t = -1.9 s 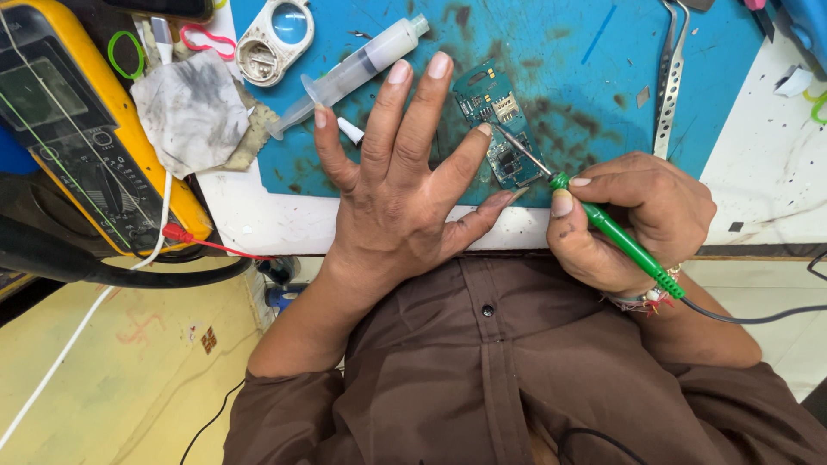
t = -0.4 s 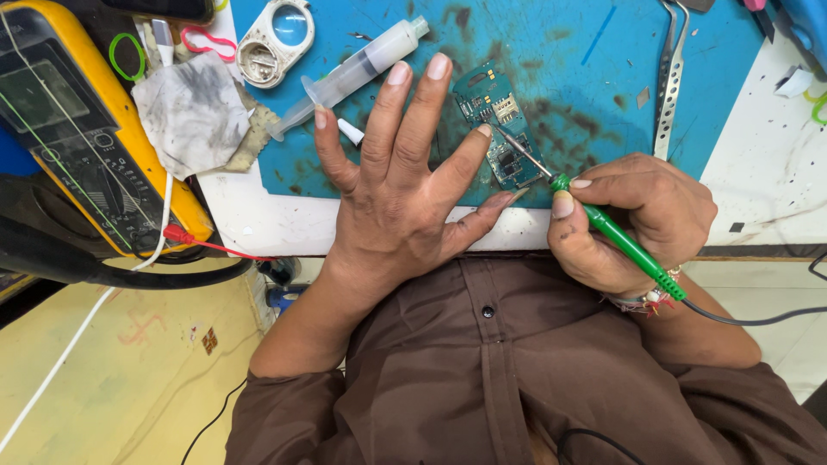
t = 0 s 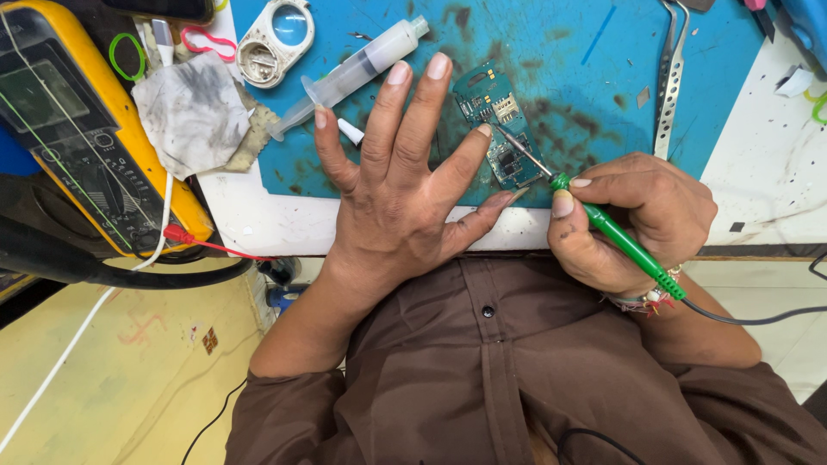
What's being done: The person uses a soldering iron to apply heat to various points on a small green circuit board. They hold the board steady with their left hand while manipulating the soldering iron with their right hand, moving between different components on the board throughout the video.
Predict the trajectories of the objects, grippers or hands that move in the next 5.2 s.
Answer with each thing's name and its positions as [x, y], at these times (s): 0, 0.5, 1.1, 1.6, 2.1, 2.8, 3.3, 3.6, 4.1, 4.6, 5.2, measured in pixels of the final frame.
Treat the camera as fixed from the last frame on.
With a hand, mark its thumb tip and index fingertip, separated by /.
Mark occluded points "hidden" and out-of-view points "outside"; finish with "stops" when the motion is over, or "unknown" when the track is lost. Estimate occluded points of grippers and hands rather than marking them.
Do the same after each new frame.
green soldering iron: [589, 209] [588, 209] [587, 209] [586, 207] [594, 208] [635, 189] [596, 216] [595, 207] stops
small green circuit board: hidden hidden [496, 126] [496, 125] [498, 124] [478, 134] [473, 140] stops
right hand: [561, 189]/[589, 184] [559, 188]/[590, 185] [559, 188]/[587, 186] [558, 186]/[588, 183] [569, 189]/[598, 182] [614, 181]/[644, 158] [566, 192]/[592, 181] [558, 185]/[585, 173] stops

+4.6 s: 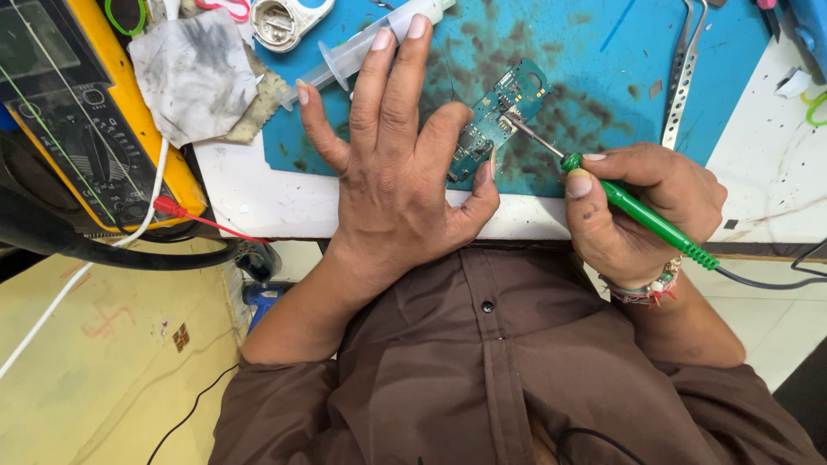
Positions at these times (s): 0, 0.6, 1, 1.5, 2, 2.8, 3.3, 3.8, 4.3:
right hand: [576, 168]/[603, 158] [578, 170]/[605, 161] [575, 170]/[601, 162] [573, 173]/[600, 161] [574, 173]/[601, 161] [573, 172]/[598, 163] [594, 175]/[617, 164] [583, 167]/[607, 161] [584, 169]/[606, 159]

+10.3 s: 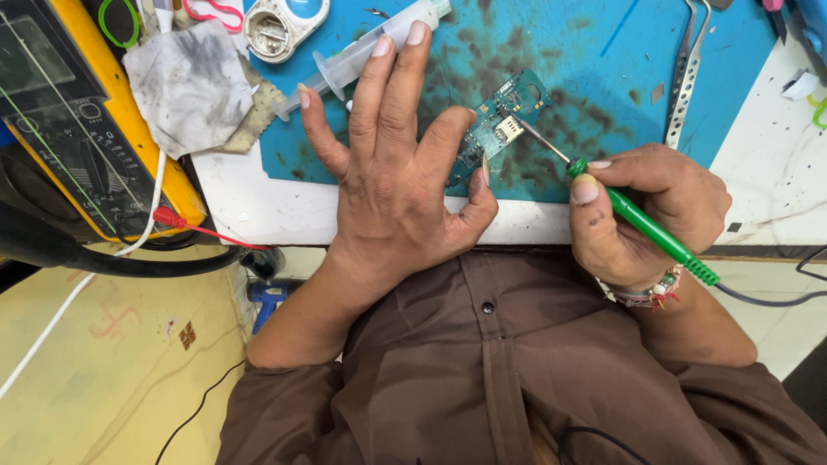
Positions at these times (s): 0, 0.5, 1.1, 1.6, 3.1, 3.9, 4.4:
green soldering iron: [616, 200] [616, 201] [641, 188] [621, 146] [607, 197] [585, 199] [585, 204]
small green circuit board: [490, 129] [491, 129] [493, 128] [505, 132] [509, 99] stops
left hand: [477, 166]/[462, 126] [477, 166]/[462, 127] [484, 167]/[457, 121] [474, 166]/[454, 146] [495, 149]/[467, 103] [488, 153]/[477, 121] [487, 155]/[479, 123]
right hand: [583, 172]/[609, 166] [584, 172]/[610, 165] [608, 184]/[630, 155] [511, 190]/[598, 117] [581, 180]/[607, 164] [560, 187]/[588, 178] [559, 191]/[588, 184]

